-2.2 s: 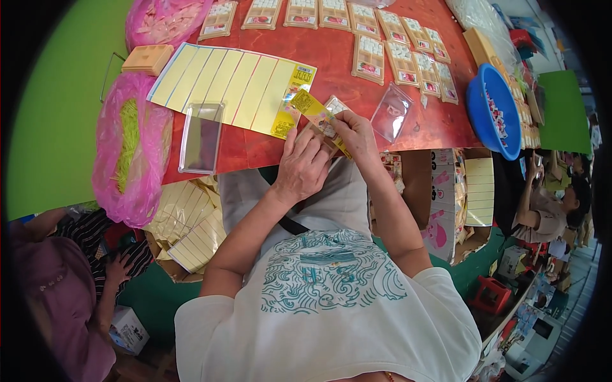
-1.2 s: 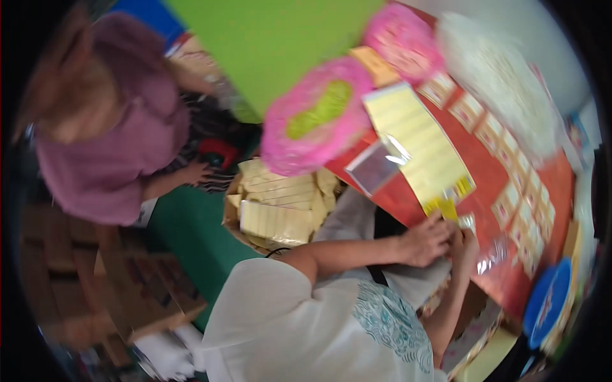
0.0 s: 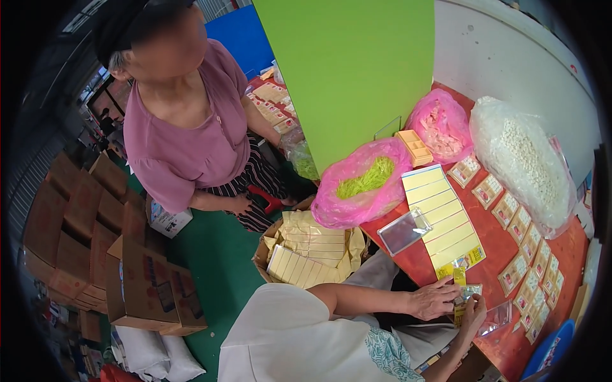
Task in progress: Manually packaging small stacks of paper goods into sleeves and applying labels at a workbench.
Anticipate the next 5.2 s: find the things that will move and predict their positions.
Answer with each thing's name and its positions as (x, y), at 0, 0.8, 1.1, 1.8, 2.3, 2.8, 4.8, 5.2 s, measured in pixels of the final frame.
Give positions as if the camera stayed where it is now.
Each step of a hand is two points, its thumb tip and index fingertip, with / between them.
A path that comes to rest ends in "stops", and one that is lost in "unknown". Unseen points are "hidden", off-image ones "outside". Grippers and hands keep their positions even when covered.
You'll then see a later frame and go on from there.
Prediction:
beige plastic tray pack of white pieces: (464, 297) (459, 301) (457, 303) (457, 304) (460, 302) (458, 313) (455, 277) (440, 264)
yellow label strip: (460, 294) (457, 297) (455, 301) (452, 304) (456, 301) (453, 312) (458, 296) (447, 279)
left hand: (444, 314)/(449, 308) (437, 317)/(444, 309) (429, 323)/(443, 312) (432, 318)/(443, 313) (436, 313)/(444, 309) (436, 323)/(443, 320) (437, 284)/(445, 274) (425, 272)/(433, 259)
right hand: (473, 297)/(474, 296) (471, 312)/(473, 311) (471, 315)/(475, 313) (511, 236)/(516, 233) (466, 321)/(468, 318) (450, 323)/(450, 314) (444, 291)/(448, 281) (441, 280)/(444, 266)

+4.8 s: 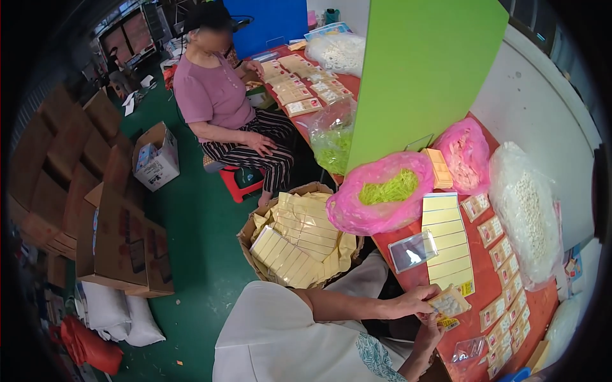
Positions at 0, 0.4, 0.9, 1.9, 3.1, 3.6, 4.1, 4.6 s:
beige plastic tray pack of white pieces: (447, 305) (438, 290) (433, 284) (428, 287) hidden (413, 265) (416, 268) (427, 267)
yellow label strip: (446, 323) (442, 305) (439, 298) (434, 300) hidden (423, 274) (424, 278) (435, 277)
left hand: (433, 309)/(441, 300) (426, 296)/(434, 284) (424, 292)/(437, 281) (420, 295)/(431, 285) unknown
right hand: (433, 314)/(437, 305) (435, 305)/(439, 292) (430, 300)/(438, 286) (426, 302)/(435, 288) (434, 320)/(439, 312) (482, 377)/(471, 372) unknown

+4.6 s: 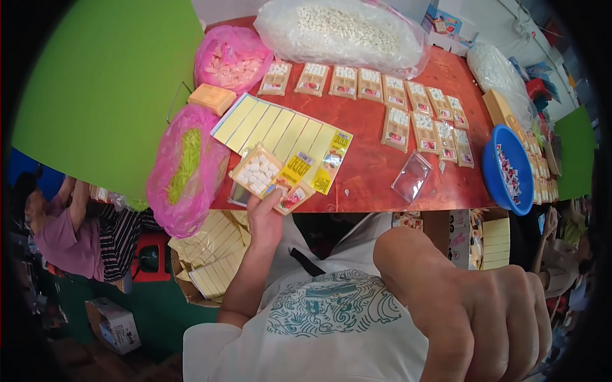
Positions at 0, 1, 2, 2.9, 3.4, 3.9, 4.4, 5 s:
beige plastic tray pack of white pieces: (272, 180) (306, 239) (313, 256) (316, 248) (323, 216) (335, 217) (337, 213) (339, 212)
yellow label strip: (290, 178) (347, 236) (340, 245) (325, 234) (316, 208) (329, 211) stops
left hand: (277, 191)/(274, 172) (316, 237)/(315, 223) (333, 251)/(330, 236) (303, 231)/(326, 217) (312, 224)/(316, 200) (328, 221)/(326, 192) (328, 214)/(328, 199) (331, 209)/(328, 203)
right hand: (538, 355)/(485, 365) (369, 230)/(362, 220) (338, 240)/(338, 237) (340, 254)/(340, 244) (362, 243)/(388, 206) (350, 226)/(346, 213) (350, 224)/(350, 211) (351, 223)/(351, 210)

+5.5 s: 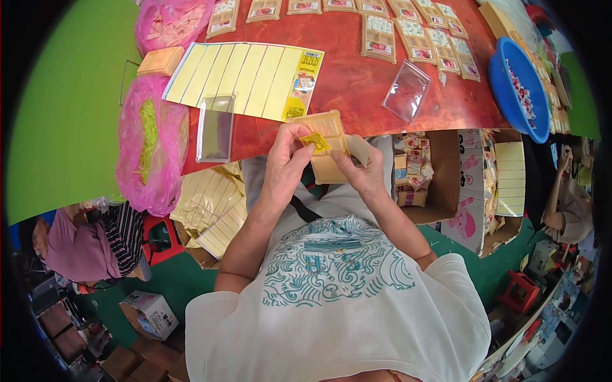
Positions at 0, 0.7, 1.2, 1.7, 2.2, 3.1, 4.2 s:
yellow label strip: (316, 143) (321, 152) (316, 159) (307, 150) (306, 156) (315, 149) (317, 149)
left hand: (311, 146)/(307, 136) (313, 151)/(310, 146) (320, 162)/(314, 157) (317, 147)/(303, 109) (288, 142)/(314, 127) (316, 147)/(318, 130) (317, 148)/(320, 129)

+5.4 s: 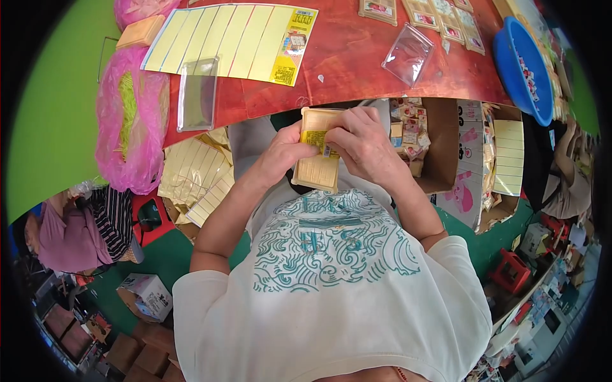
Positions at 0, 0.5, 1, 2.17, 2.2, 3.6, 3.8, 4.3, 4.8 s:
beige plastic tray pack of white pieces: (320, 149) (319, 145) (320, 139) (331, 149) (331, 149) (337, 154) (338, 154) (340, 155) (334, 150)
yellow label strip: (318, 142) (317, 139) (310, 134) (325, 143) (324, 143) (331, 151) (332, 150) (332, 149) (330, 145)
left hand: (316, 151)/(330, 127) (313, 145)/(326, 125) (311, 142)/(322, 120) (323, 158)/(332, 137) (323, 158)/(331, 138) (329, 162)/(337, 147) (330, 164)/(339, 149) (331, 166)/(340, 148) (328, 163)/(337, 141)
right hand: (336, 145)/(334, 141) (340, 144)/(337, 139) (375, 141)/(386, 97) (340, 142)/(339, 129) (340, 142)/(340, 130) (348, 150)/(341, 146) (349, 151)/(341, 147) (350, 157)/(342, 151) (376, 144)/(377, 134)

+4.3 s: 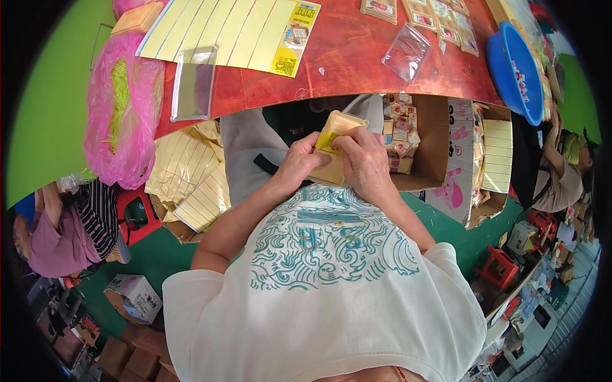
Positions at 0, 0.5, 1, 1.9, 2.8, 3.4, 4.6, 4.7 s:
beige plastic tray pack of white pieces: (337, 148) (331, 144) (328, 144) (323, 133) (340, 134) (338, 136) (333, 135) (333, 135)
yellow label strip: (329, 142) (326, 139) (320, 139) (354, 134) (314, 135) (315, 140) (323, 134) (325, 135)
left hand: (327, 159)/(336, 142) (325, 156)/(333, 135) (322, 155)/(330, 136) (320, 148)/(325, 122) (305, 126)/(331, 121) (298, 120)/(336, 130) (325, 135)/(331, 123) (320, 130)/(330, 119)
right hand: (347, 150)/(340, 144) (374, 138)/(374, 128) (364, 150)/(363, 155) (370, 144)/(364, 126) (354, 133)/(350, 125) (349, 137)/(345, 128) (345, 137)/(343, 136) (345, 137)/(343, 137)

